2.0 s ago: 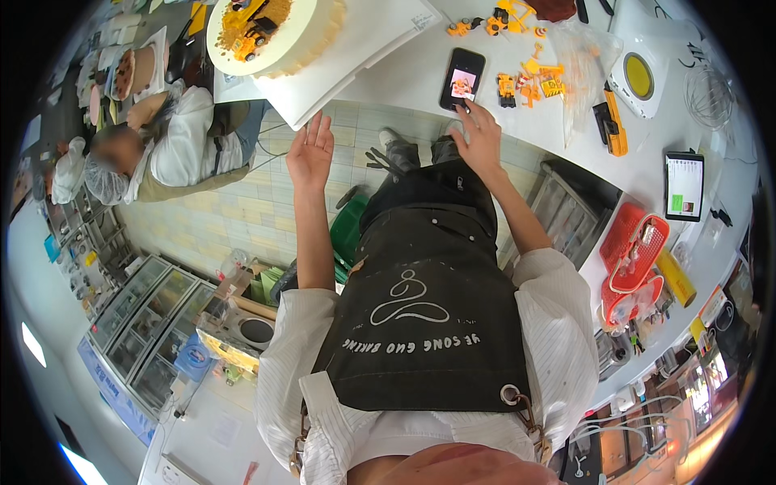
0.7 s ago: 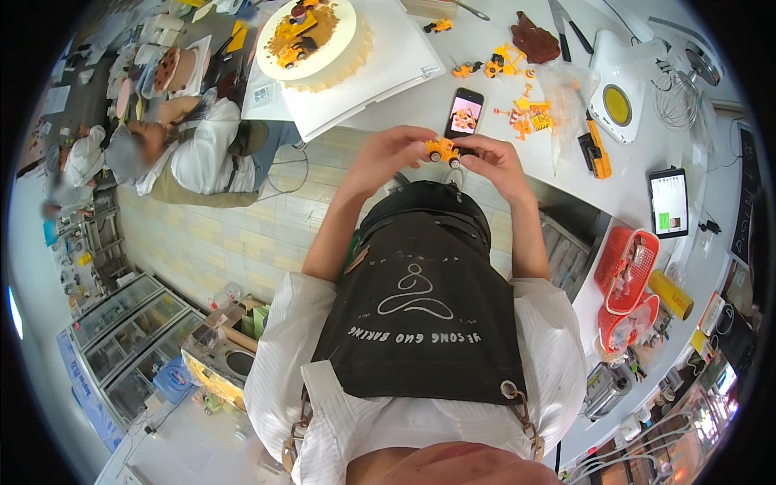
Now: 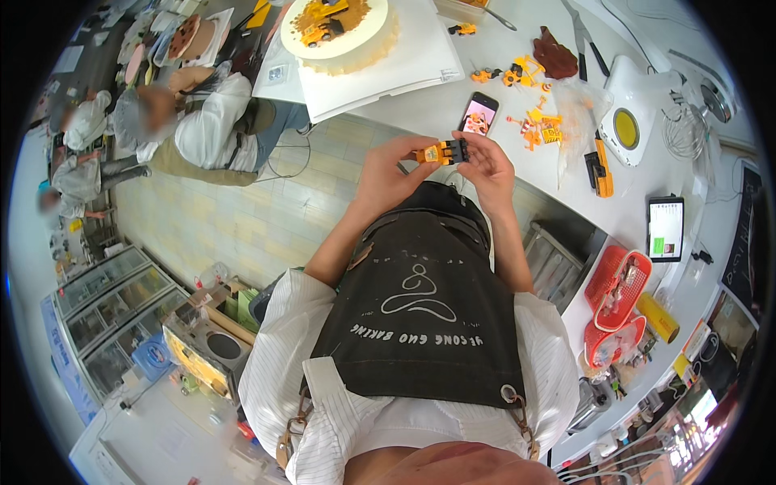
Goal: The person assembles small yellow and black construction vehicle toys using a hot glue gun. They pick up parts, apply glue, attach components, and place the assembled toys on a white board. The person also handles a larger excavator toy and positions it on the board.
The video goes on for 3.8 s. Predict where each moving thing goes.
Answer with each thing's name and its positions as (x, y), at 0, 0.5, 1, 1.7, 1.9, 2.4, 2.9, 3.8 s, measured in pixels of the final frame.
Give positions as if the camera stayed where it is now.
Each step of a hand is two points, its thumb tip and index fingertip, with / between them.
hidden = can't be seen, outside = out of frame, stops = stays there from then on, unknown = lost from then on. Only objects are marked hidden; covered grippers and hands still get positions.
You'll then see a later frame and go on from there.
yellow and black toy construction truck: (441, 153) (428, 171) (411, 201) (460, 323) (465, 367) (466, 397) (471, 406) (477, 414)
white hot glue gun: hidden hidden hidden (467, 447) (467, 447) (467, 447) (467, 447) outside
left hand: (435, 165)/(434, 143) (415, 181)/(417, 162) (394, 204)/(401, 190) (457, 338)/(467, 332) (464, 385)/(476, 381) (463, 413)/(471, 411) (473, 420)/(478, 413) (471, 442)/(476, 435)
right hand: (456, 167)/(464, 132) (438, 183)/(444, 156) (417, 220)/(435, 200) (456, 359)/(473, 348) (464, 393)/(477, 387) (462, 420)/(472, 415) (456, 414)/(460, 416) (469, 474)/(478, 472)

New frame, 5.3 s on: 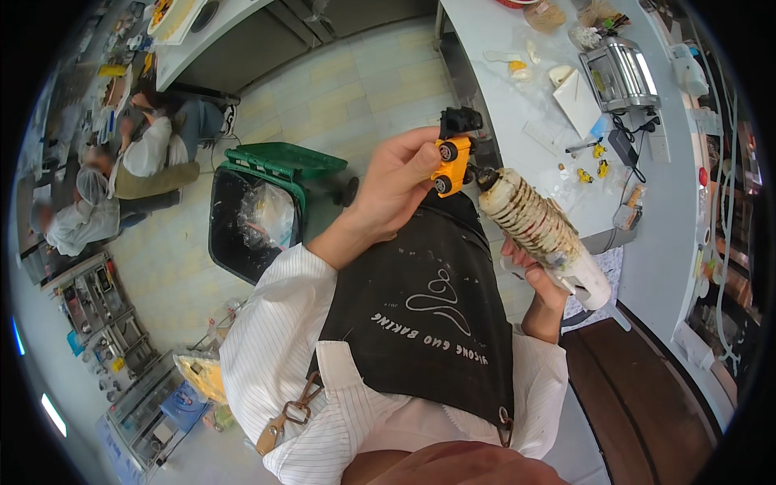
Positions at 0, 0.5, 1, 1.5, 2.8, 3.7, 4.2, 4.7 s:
yellow and black toy construction truck: (453, 154) (460, 160) (461, 159) (449, 146) (460, 152) (400, 81) (343, 22) (297, 1)
white hot glue gun: (552, 242) (553, 240) (554, 241) (564, 248) (561, 251) (585, 207) (538, 181) (499, 100)
left hand: (431, 146)/(462, 136) (437, 155)/(467, 134) (439, 155)/(467, 134) (425, 148)/(460, 125) (436, 153)/(469, 126) (375, 79)/(395, 63) (323, 22)/(342, 16) (281, 3)/outside
right hand: (531, 275)/(523, 224) (529, 269)/(528, 222) (523, 271)/(533, 226) (535, 279)/(556, 241) (533, 277)/(541, 252) (568, 214)/(569, 207) (531, 192)/(527, 189) (507, 109)/(502, 113)

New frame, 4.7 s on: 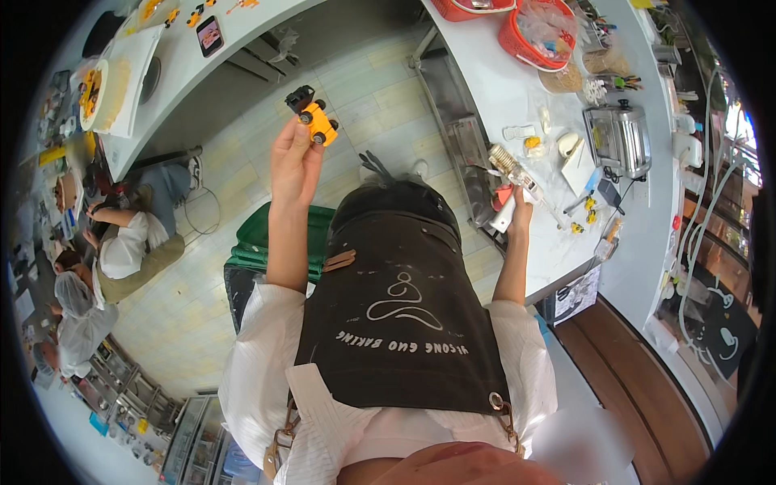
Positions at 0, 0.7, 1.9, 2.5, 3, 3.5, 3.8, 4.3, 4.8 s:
yellow and black toy construction truck: (313, 116) (225, 90) (117, 133) stops
white hot glue gun: (514, 182) (549, 161) hidden hidden hidden hidden hidden hidden hidden
left hand: (294, 125)/(311, 107) (212, 102)/(225, 87) (121, 141)/(114, 135) stops
right hand: (518, 185)/(512, 183) (558, 171)/(553, 172) (212, 7)/(216, 3) (183, 33)/(191, 31) (187, 36)/(196, 35) (187, 36)/(190, 35) (187, 41)/(187, 38) (193, 39)/(193, 36) (193, 38)/(194, 35)

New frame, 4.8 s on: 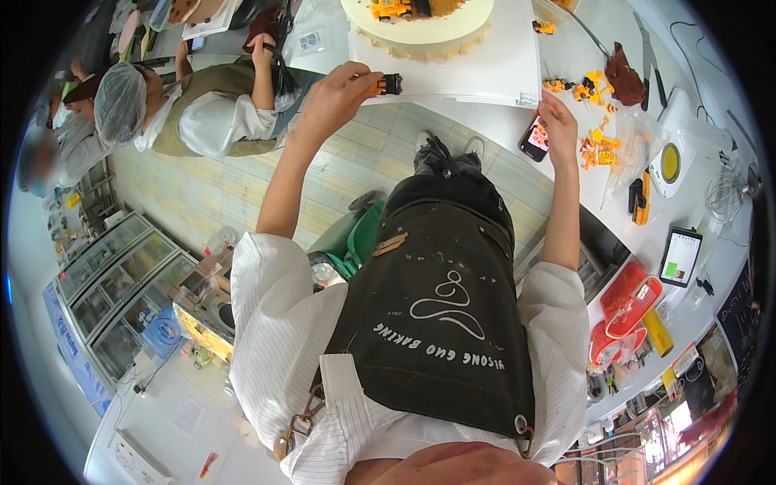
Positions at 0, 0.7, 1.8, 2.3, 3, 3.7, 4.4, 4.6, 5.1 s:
left hand: (375, 91)/(379, 76) (375, 81)/(381, 71) (376, 80)/(385, 68) (361, 85)/(354, 55) (382, 72)/(364, 63) (383, 74)/(364, 64) (393, 86)/(392, 64) stops
right hand: (540, 105)/(539, 93) (539, 106)/(538, 95) (539, 109)/(538, 98) (554, 112)/(559, 105) (415, 90)/(413, 83) (408, 84)/(406, 77) stops

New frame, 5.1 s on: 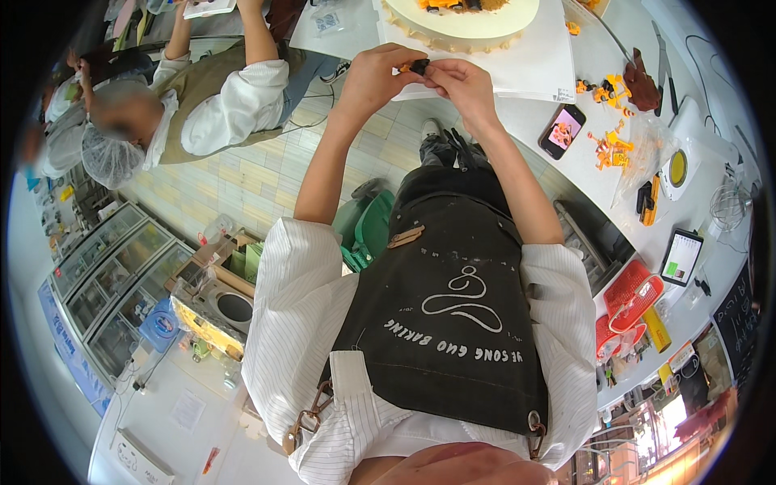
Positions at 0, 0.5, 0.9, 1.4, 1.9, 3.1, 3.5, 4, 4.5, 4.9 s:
left hand: (417, 77)/(424, 53) (418, 78)/(424, 55) (419, 75)/(419, 53) (415, 76)/(412, 51) (396, 72)/(397, 45) (403, 71)/(410, 51) (404, 71)/(413, 50) (407, 71)/(414, 51) (395, 74)/(398, 47) (376, 90)/(368, 61)
right hand: (430, 70)/(427, 69) (431, 71)/(428, 72) (432, 72)/(427, 72) (429, 70)/(425, 71) (436, 80)/(433, 76) (475, 125)/(473, 119) (430, 87)/(440, 68) (422, 82)/(432, 60) (426, 87)/(444, 58) (469, 117)/(476, 100)

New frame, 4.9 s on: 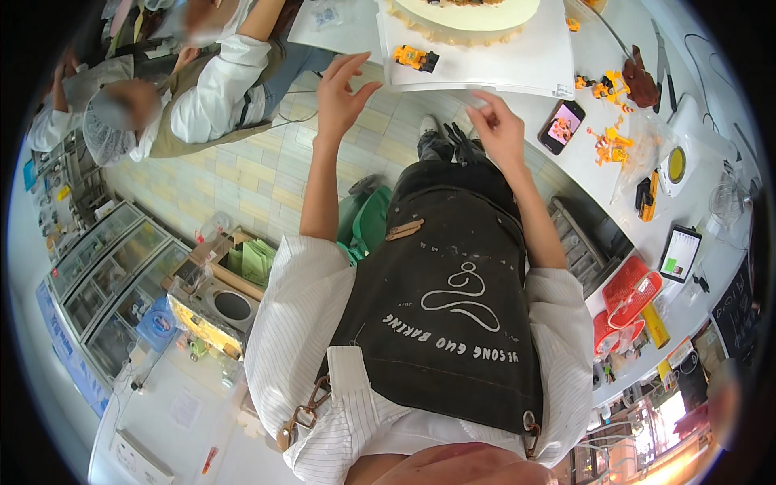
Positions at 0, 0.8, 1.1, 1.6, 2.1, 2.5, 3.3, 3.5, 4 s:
left hand: (377, 84)/(369, 55) (377, 83)/(383, 71) (456, 167)/(466, 157) (550, 315)/(545, 321) (526, 363)/(524, 363) (520, 379)/(518, 374) (518, 383)/(518, 380) (515, 377)/(515, 374) (519, 346)/(522, 341)
right hand: (470, 111)/(476, 94) (520, 188)/(524, 178) (526, 243)/(531, 233) (544, 331)/(553, 330) (466, 373)/(466, 372) (520, 374)/(518, 377) (519, 368)/(522, 367) (519, 369)/(522, 369) (535, 367)/(538, 367)

